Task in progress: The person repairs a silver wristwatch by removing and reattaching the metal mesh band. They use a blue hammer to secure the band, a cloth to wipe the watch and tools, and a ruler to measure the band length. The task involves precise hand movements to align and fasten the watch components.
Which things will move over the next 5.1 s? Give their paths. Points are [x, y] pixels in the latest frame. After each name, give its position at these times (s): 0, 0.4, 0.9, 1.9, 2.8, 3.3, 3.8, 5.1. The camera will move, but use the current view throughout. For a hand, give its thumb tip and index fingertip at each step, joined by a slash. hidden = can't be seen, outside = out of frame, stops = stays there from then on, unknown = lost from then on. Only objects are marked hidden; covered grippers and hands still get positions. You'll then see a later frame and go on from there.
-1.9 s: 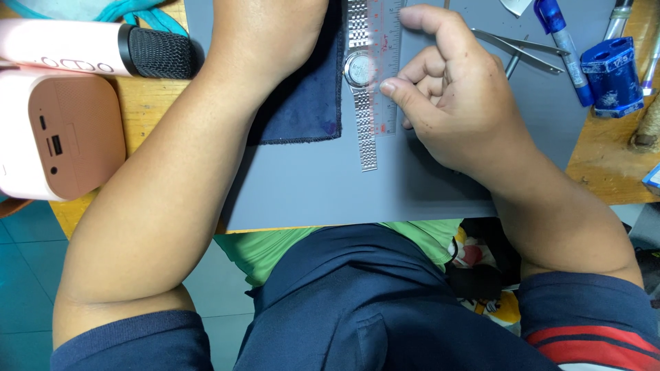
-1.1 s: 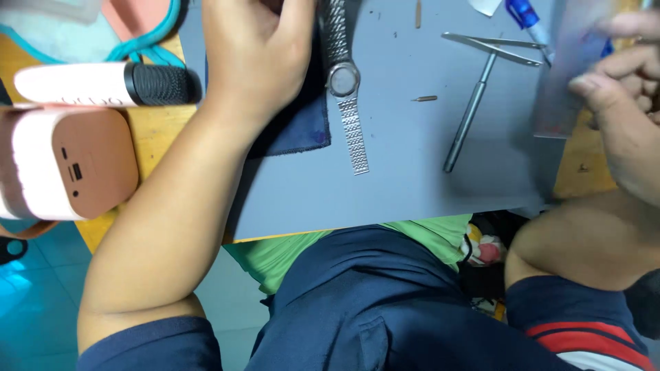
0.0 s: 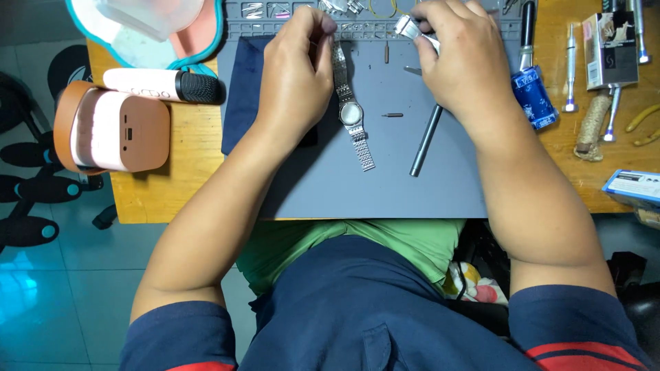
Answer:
navy blue cloth: [245, 88] [272, 76] [335, 44] [375, 47] [374, 68] [376, 81] [375, 58] [362, 66]
curved metal watch clasp: [415, 31] [432, 18] [373, 54] hidden hidden hidden [391, 35] [395, 75]
silver wristwatch: [351, 113] [370, 144] stops
left hand: [326, 37]/[329, 31] [310, 105]/[281, 109] [302, 61]/[309, 64] [358, 54]/[350, 37] [363, 75]/[370, 58] [361, 63]/[372, 55] [359, 77]/[362, 60] [360, 78]/[357, 47]
right hand: [424, 37]/[415, 15] [440, 30]/outside [386, 82]/[380, 57] [416, 321]/[407, 317] [346, 343]/[350, 348] [397, 311]/[397, 315] [402, 232]/[387, 237] [400, 74]/[411, 62]

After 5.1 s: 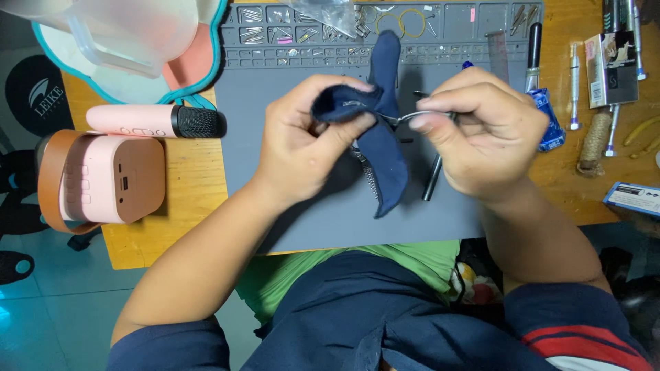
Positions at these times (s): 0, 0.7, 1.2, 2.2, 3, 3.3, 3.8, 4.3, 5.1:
navy blue cloth: [373, 118] [366, 125] [381, 130] [352, 113] [323, 85] [370, 129] [371, 116] [375, 115] [388, 132]
curved metal watch clasp: [404, 116] hidden hidden [390, 118] [386, 101] [395, 99] [420, 109] [426, 96] [421, 130]
left hand: [367, 123]/[364, 92] [348, 102]/[356, 124] [374, 139]/[379, 114] [352, 108]/[352, 120] [324, 89]/[327, 97] [352, 107]/[383, 75] [356, 105]/[377, 74] [350, 99]/[377, 64] [384, 142]/[396, 114]
right hand: [411, 118]/[425, 107] [390, 128]/[400, 127] [396, 124]/[405, 126] [384, 130]/[397, 126] [392, 123]/[402, 122] [404, 129]/[413, 122] [446, 132]/[460, 137] [452, 117]/[471, 124] [433, 143]/[457, 146]

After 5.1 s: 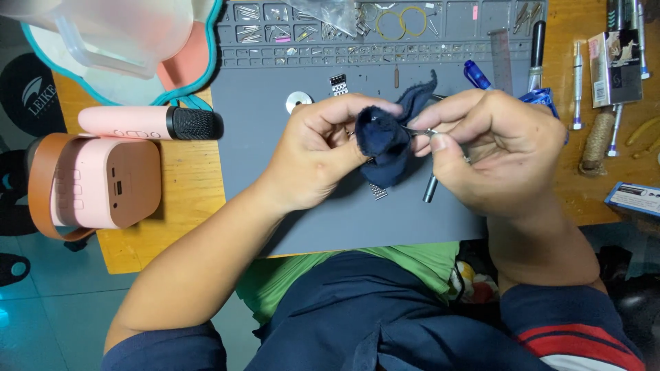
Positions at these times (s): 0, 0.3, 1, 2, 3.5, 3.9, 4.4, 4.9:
navy blue cloth: [387, 134] [379, 138] [386, 168] [372, 129] [364, 140] [363, 141] [360, 128] [357, 126]
curved metal watch clasp: [421, 132] [412, 137] [412, 156] [425, 131] [406, 142] [411, 134] [411, 137] [387, 151]
left hand: [383, 144]/[395, 115] [371, 148]/[376, 128] [366, 166]/[382, 153] [356, 122]/[340, 140] [366, 132]/[359, 87] [370, 135]/[354, 78] [362, 123]/[342, 49] [351, 128]/[352, 62]
right hand: [433, 145]/[458, 148] [424, 149]/[451, 152] [426, 161]/[463, 154] [410, 135]/[416, 132] [394, 146]/[399, 143] [402, 139]/[411, 139] [397, 144]/[408, 143] [469, 115]/[438, 57]

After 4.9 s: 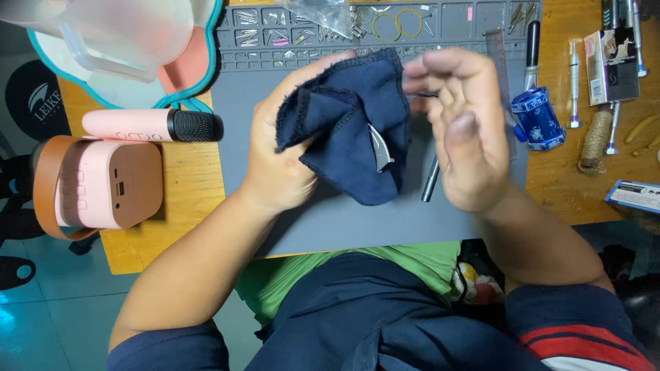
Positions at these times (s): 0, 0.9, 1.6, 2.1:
navy blue cloth: [351, 124] [380, 167] [372, 148] [384, 143]
curved metal watch clasp: [379, 147] [362, 148] [363, 123] hidden
left hand: [344, 125]/[345, 61] [370, 152]/[375, 126] [370, 145]/[384, 124] [370, 151]/[370, 136]
right hand: [458, 111]/[428, 55] [386, 153]/[385, 144] [383, 156]/[396, 150] [392, 152]/[393, 159]

